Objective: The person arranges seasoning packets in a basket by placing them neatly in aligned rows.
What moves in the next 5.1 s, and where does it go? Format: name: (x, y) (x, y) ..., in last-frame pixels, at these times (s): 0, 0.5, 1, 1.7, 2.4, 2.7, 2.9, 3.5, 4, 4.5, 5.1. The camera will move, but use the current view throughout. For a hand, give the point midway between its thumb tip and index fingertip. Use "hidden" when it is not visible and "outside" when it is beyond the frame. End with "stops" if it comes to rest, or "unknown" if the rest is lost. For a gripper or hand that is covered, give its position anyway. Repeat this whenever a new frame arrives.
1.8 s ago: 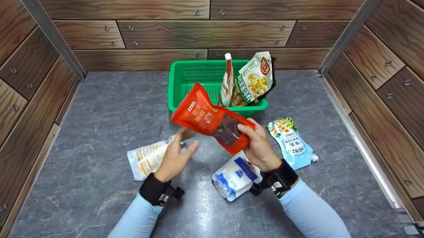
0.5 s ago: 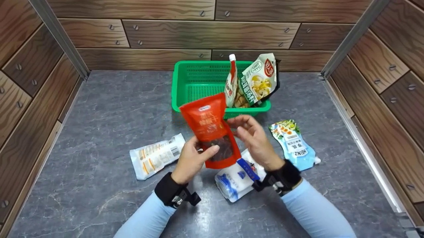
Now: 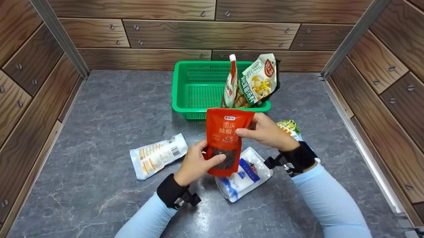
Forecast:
red dried chili pouch: (225, 141) (228, 144) (231, 146) (232, 142) (229, 137) (226, 134) (226, 129) (219, 95) (216, 80) (213, 76) (215, 85)
left hand: (228, 153) (230, 156) (231, 157) (203, 126) (184, 107) stops
right hand: (238, 129) (242, 132) (246, 127) (251, 120) (249, 121) (245, 116) (244, 114) (246, 90) (239, 80) (227, 81) (227, 83)

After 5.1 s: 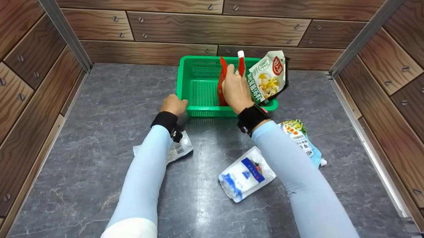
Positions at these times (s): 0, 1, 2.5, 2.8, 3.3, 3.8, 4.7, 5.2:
light blue salt pouch with orange band: (176, 149) (176, 149) (176, 149) (176, 149) (173, 161) (175, 160) (206, 157) (222, 152)
left hand: (190, 105) (190, 106) (176, 152) (173, 158) (174, 155) (174, 154) (201, 152) (217, 148)
right hand: (234, 80) (235, 88) (260, 163) (266, 160) (266, 154) (267, 155) (259, 147) (231, 145)

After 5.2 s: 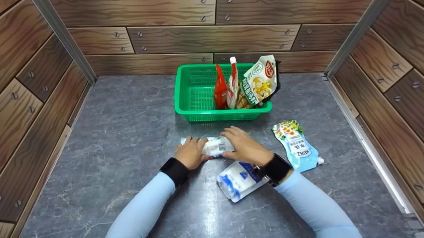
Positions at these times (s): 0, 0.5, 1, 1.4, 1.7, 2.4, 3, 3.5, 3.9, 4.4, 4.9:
light blue salt pouch with orange band: (209, 147) (211, 147) (211, 148) (210, 148) (208, 148) (213, 149) (215, 145) (214, 148) (211, 148) (210, 141) (213, 133)
left hand: (215, 150) (215, 152) (214, 152) (213, 152) (211, 150) (212, 153) (211, 147) (212, 149) (215, 149) (207, 142) (215, 139)
right hand: (228, 147) (225, 148) (227, 150) (227, 148) (226, 147) (228, 149) (229, 142) (227, 147) (223, 152) (223, 146) (221, 135)

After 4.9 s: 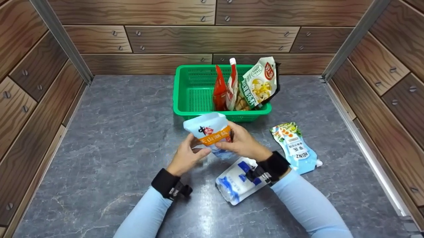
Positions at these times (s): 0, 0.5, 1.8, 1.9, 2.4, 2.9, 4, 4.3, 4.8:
light blue salt pouch with orange band: (212, 135) (209, 141) (218, 147) (218, 147) (218, 146) (218, 146) (208, 107) (201, 91) (201, 80)
left hand: (214, 141) (215, 144) (221, 146) (216, 140) (184, 115) stops
right hand: (220, 137) (223, 139) (229, 145) (230, 145) (232, 142) (233, 142) (220, 104) (214, 86) (208, 71)

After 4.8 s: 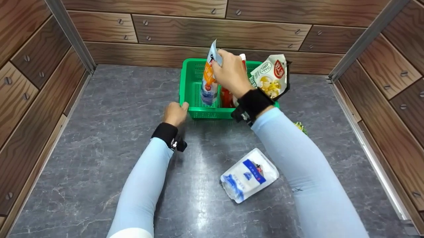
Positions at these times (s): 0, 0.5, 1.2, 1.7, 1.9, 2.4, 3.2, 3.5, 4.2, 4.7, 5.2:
light blue salt pouch with orange band: (210, 75) (208, 80) (210, 88) stops
white salt pouch with blue band: (249, 175) (249, 175) (249, 175) (249, 175) (249, 175) (249, 175) (248, 177) (248, 176) (244, 171) (232, 167) (231, 169)
left hand: (190, 111) (191, 111) (191, 111) (191, 111) (191, 111) (201, 132) (236, 178) (237, 180) (235, 181) (232, 180) (229, 178)
right hand: (218, 66) (214, 75) (220, 89) (223, 83) (219, 86) (240, 134) (273, 163) (271, 166) (266, 158) (244, 147) (249, 145)

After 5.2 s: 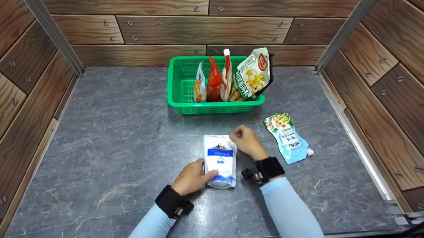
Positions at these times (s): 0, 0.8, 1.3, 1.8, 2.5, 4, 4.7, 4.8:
white salt pouch with blue band: (220, 161) (220, 161) (220, 161) (219, 158) (218, 148) (217, 156) (221, 156) (222, 156)
left hand: (219, 169) (218, 167) (217, 166) (216, 164) (214, 161) (220, 161) stops
right hand: (237, 138) (238, 160) (237, 163) (236, 161) (235, 153) (236, 139) (238, 148) (236, 148)

